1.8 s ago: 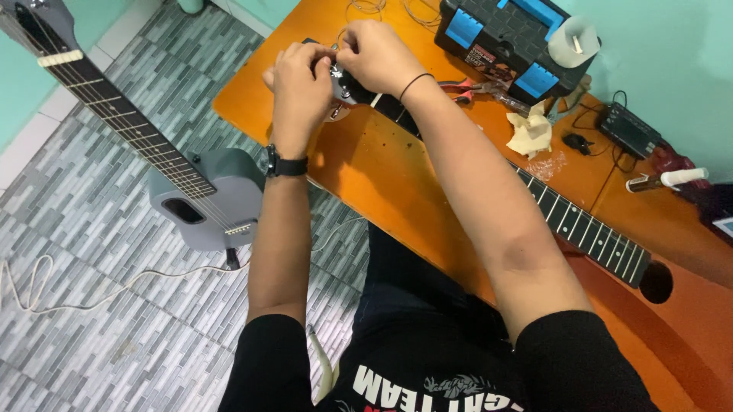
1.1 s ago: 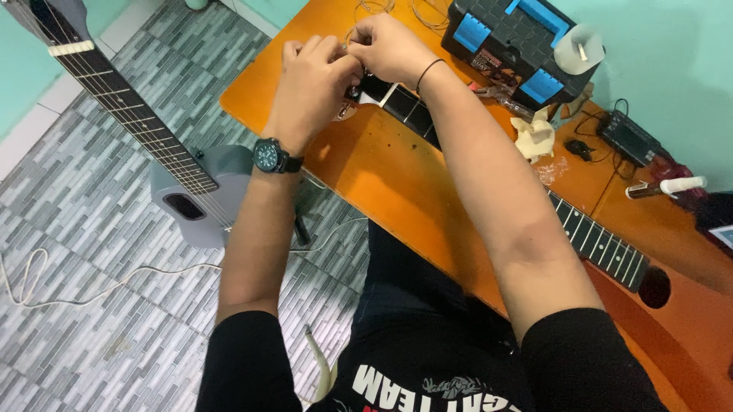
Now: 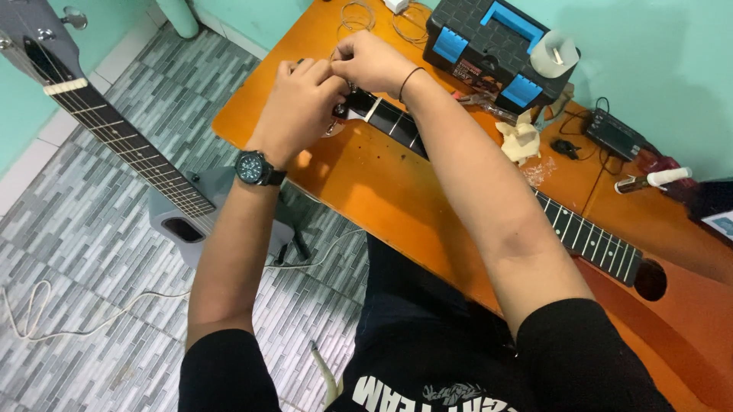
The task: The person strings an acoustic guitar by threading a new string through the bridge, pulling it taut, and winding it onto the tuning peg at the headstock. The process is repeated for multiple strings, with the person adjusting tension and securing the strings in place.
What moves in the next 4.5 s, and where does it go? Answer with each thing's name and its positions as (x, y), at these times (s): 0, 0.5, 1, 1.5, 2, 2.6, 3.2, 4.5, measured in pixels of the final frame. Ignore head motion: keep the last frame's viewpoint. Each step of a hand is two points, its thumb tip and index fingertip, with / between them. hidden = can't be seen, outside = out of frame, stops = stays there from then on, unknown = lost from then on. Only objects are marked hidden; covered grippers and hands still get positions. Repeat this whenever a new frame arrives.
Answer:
left hand: (358, 108)/(341, 93) (332, 84)/(336, 83) (332, 87)/(330, 92) (318, 79)/(313, 63) (309, 86)/(322, 63) (302, 91)/(326, 68) (315, 85)/(320, 70) (334, 76)/(338, 86)
right hand: (340, 68)/(349, 74) (340, 71)/(348, 74) (339, 71)/(344, 75) (339, 71)/(344, 75) (345, 66)/(345, 70) (346, 72)/(338, 71) (339, 73)/(346, 77) (352, 64)/(364, 67)

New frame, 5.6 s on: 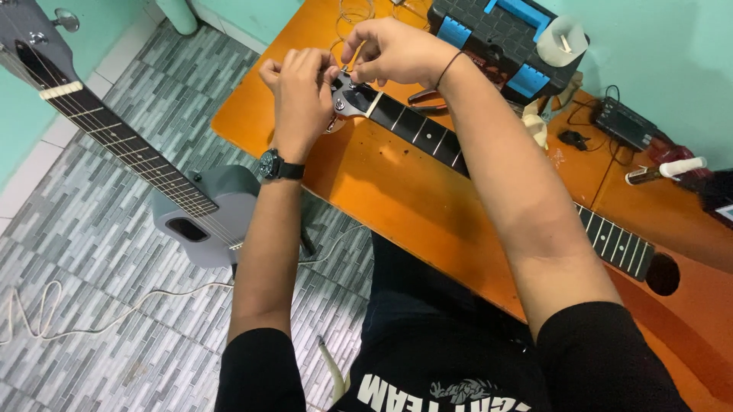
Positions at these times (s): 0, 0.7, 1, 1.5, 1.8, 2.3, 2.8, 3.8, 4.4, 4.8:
left hand: (329, 67)/(333, 75) (331, 70)/(337, 76) (333, 69)/(336, 75) (328, 75)/(338, 75) (329, 72)/(337, 73) (338, 81)/(340, 76) (321, 70)/(332, 74) (329, 70)/(330, 70) (329, 67)/(329, 82) (322, 72)/(327, 76)
right hand: (351, 74)/(345, 60) (357, 80)/(351, 68) (368, 78)/(349, 73) (346, 60)/(336, 57) (352, 68)/(344, 69) (344, 62)/(339, 65) (340, 58)/(340, 55) (347, 56)/(342, 53) (348, 55)/(343, 51) (348, 50)/(343, 49)

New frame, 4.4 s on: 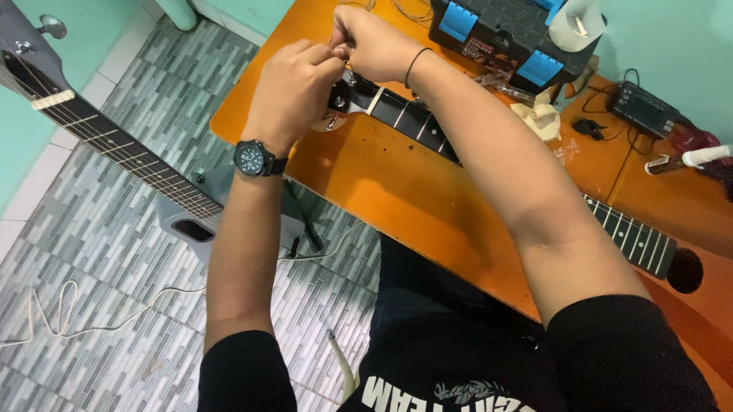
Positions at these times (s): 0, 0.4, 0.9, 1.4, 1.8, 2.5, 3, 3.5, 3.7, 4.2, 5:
thin metal guitar string: (339, 54) (336, 57) (338, 50) (357, 67) (392, 89) (400, 97) (373, 80) (360, 72) (359, 66) (341, 54) (331, 57)
left hand: (329, 64)/(330, 80) (322, 70)/(327, 74) (333, 59)/(333, 63) (332, 61)/(334, 59) (331, 58)/(336, 59) (318, 61)/(334, 65) (318, 55)/(336, 54) (319, 49)/(332, 56) (317, 58)/(328, 57) (331, 46)/(335, 52) (327, 64)/(326, 48)
right hand: (348, 49)/(343, 46) (348, 44)/(343, 44) (351, 42)/(344, 40) (372, 85)/(369, 72) (433, 115)/(427, 88) (467, 126)/(465, 128) (415, 100)/(411, 103) (392, 93)/(389, 94) (375, 69)/(376, 71) (343, 62)/(342, 67) (340, 56)/(341, 58)

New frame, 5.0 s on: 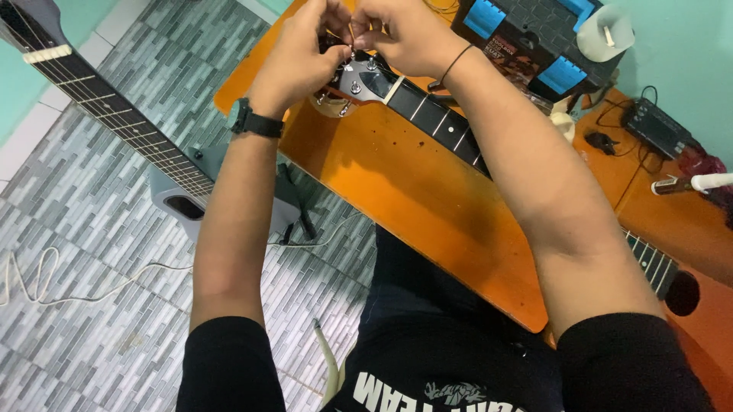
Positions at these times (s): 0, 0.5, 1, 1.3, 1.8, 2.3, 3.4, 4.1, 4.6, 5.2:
thin metal guitar string: (352, 37) (356, 31) (363, 30) (357, 28) (356, 37) (355, 42) (363, 40) (369, 40) (364, 41) (360, 38)
left hand: (347, 44)/(349, 26) (359, 51)/(359, 53) (357, 40)/(348, 42) (356, 53)/(354, 48) (339, 50)/(352, 30) (341, 50)/(350, 28) (343, 49)/(353, 32) (363, 41)/(360, 48) (358, 38)/(346, 45) (354, 37)/(351, 43)
right hand: (361, 38)/(362, 40) (374, 39)/(365, 38) (382, 39)/(363, 40) (362, 34)/(365, 37) (366, 43)/(357, 45) (371, 47)/(367, 47) (361, 41)/(373, 52) (366, 47)/(376, 51) (370, 51)/(367, 47) (365, 47)/(366, 49)

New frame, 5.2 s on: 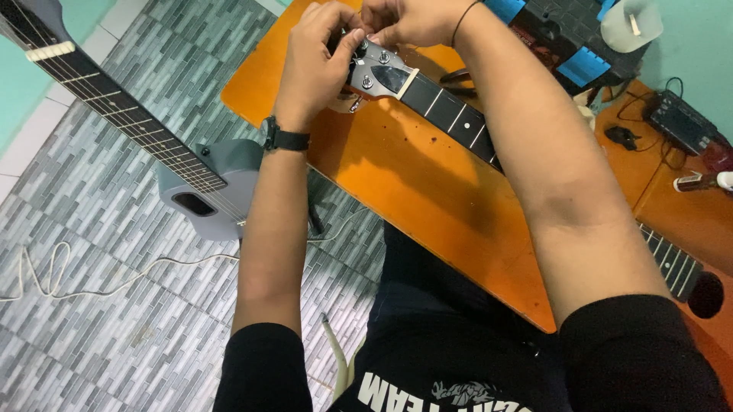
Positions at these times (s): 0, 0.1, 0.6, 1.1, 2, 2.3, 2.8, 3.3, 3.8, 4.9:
right hand: (371, 41)/(373, 43) (376, 43)/(375, 38) (369, 38)/(366, 36) (373, 29)/(383, 38) (382, 33)/(375, 37) (374, 40)/(378, 46) (370, 38)/(391, 49) (370, 30)/(391, 50) (371, 30)/(389, 48) (361, 22)/(395, 51)

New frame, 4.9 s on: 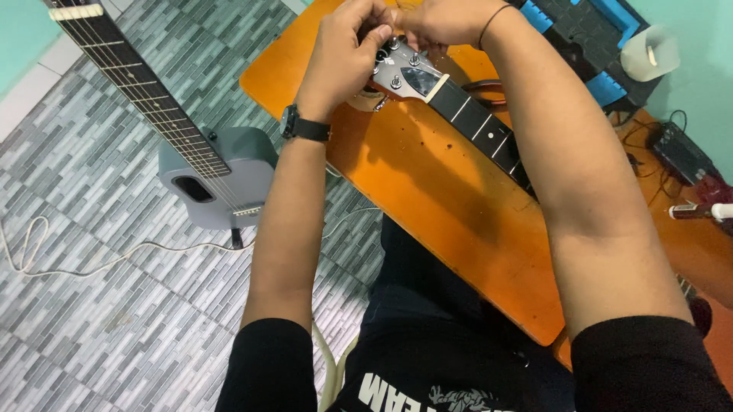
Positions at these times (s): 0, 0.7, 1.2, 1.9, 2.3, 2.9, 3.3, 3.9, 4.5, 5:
left hand: (387, 28)/(385, 28) (387, 28)/(387, 27) (369, 31)/(371, 28) (380, 27)/(383, 27) (381, 27)/(383, 30) (379, 29)/(382, 32) (382, 28)/(389, 27) (407, 47)/(411, 49) (470, 131)/(457, 118) (472, 141)/(476, 112)

